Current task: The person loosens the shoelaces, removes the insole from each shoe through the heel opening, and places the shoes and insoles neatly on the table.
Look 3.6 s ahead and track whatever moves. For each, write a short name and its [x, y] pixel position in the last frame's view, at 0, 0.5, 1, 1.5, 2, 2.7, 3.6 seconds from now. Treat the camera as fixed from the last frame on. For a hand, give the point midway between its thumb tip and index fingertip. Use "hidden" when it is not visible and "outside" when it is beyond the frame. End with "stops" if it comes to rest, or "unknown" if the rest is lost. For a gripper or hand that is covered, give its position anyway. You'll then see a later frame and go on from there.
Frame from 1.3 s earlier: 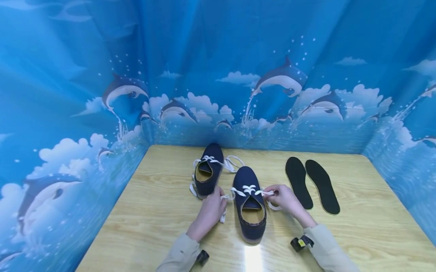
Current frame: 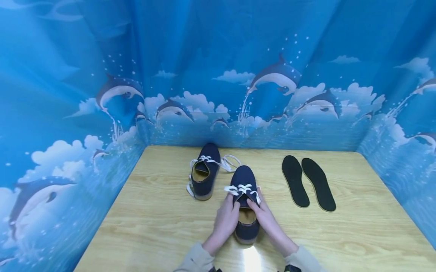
navy canvas shoe with white laces: [245, 204] [229, 182] [184, 180] [169, 202] [172, 189] [179, 174] [183, 171]
left hand: [236, 196] [216, 176] [168, 175] [154, 197] [159, 187] [168, 174] [166, 164]
right hand: [253, 192] [237, 174] [191, 171] [176, 193] [178, 185] [210, 175] [207, 181]

